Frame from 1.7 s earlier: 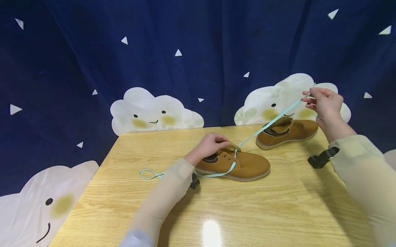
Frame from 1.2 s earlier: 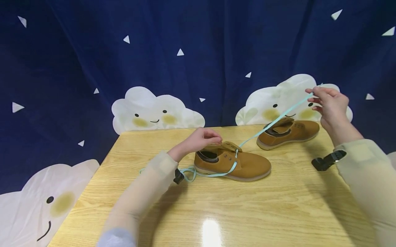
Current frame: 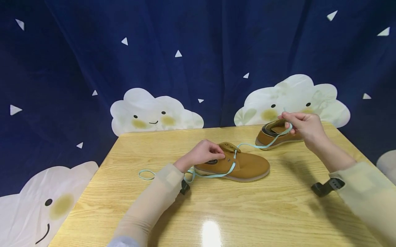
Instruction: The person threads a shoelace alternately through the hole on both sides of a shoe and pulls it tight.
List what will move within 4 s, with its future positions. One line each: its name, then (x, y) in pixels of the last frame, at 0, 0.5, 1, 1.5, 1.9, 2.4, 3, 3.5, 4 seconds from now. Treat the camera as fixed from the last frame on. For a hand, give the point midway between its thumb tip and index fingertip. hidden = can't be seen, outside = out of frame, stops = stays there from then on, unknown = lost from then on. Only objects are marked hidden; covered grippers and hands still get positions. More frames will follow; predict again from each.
right hand: (283, 116) (257, 140) (244, 155) (242, 163) (238, 169) (233, 167) (233, 159) stops

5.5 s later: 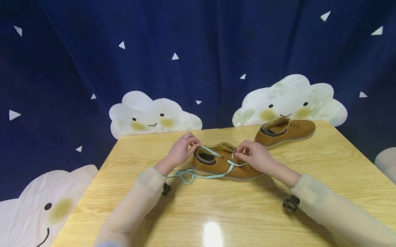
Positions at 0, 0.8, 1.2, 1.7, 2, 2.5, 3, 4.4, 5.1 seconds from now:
light blue shoelace: (229, 169) (216, 176) (213, 176) (210, 177) (209, 177) (207, 177) (207, 177) (211, 177) (211, 177)
left hand: (202, 145) (185, 145) (178, 145) (172, 147) (167, 148) (159, 151) (159, 156) (223, 156) (223, 157)
right hand: (238, 155) (236, 162) (240, 160) (237, 165) (238, 164) (238, 164) (238, 164) (238, 164) (234, 167)

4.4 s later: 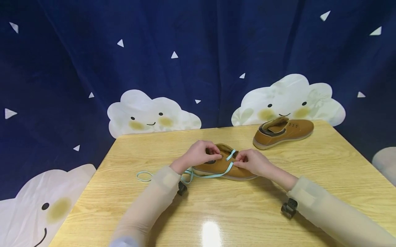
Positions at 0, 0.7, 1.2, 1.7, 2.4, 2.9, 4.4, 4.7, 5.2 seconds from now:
light blue shoelace: (210, 176) (210, 177) (211, 177) (214, 179) (235, 171) (239, 155) (239, 153) (240, 155) (240, 151)
right hand: (237, 164) (233, 167) (233, 172) (230, 168) (232, 159) (234, 150) (260, 118) (261, 119) (267, 105)

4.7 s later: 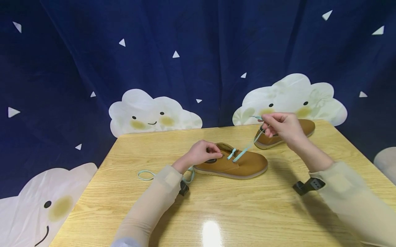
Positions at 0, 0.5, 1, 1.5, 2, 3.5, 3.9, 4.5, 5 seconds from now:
light blue shoelace: (241, 154) (241, 151) (243, 155) (242, 157) (240, 160) (237, 161) stops
left hand: (223, 156) (223, 156) (224, 153) (224, 141) (224, 143) (224, 144) (224, 142) (224, 144) (228, 148)
right hand: (262, 118) (269, 105) (254, 115) (251, 124) (244, 127) (234, 144) (231, 144) stops

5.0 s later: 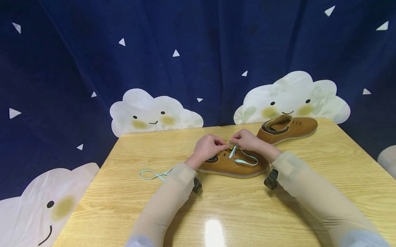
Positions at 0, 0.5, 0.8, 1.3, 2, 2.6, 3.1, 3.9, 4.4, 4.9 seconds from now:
light blue shoelace: (239, 161) (238, 161) (237, 160) (207, 157) stops
left hand: (229, 147) (227, 148) (223, 150) (207, 152) (185, 157) (183, 155) (181, 146) (196, 123) (198, 125) (197, 127)
right hand: (232, 142) (231, 142) (231, 142) (232, 143) (231, 143) (231, 145) (232, 146) (232, 146) (234, 144) (230, 155)

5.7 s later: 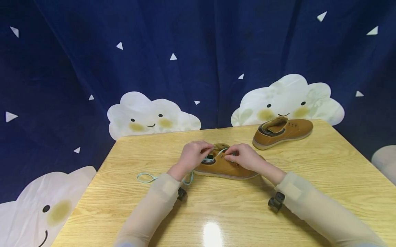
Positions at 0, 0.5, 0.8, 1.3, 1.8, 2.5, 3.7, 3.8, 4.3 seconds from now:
light blue shoelace: (207, 160) (210, 159) (219, 153) (220, 152) (221, 152) (221, 152) (222, 152) (222, 153) (228, 158)
left hand: (215, 148) (217, 152) (218, 154) (219, 155) stops
right hand: (226, 157) (227, 158) (227, 158) (226, 157) (226, 157) (227, 159) (227, 159) (227, 159) (244, 163)

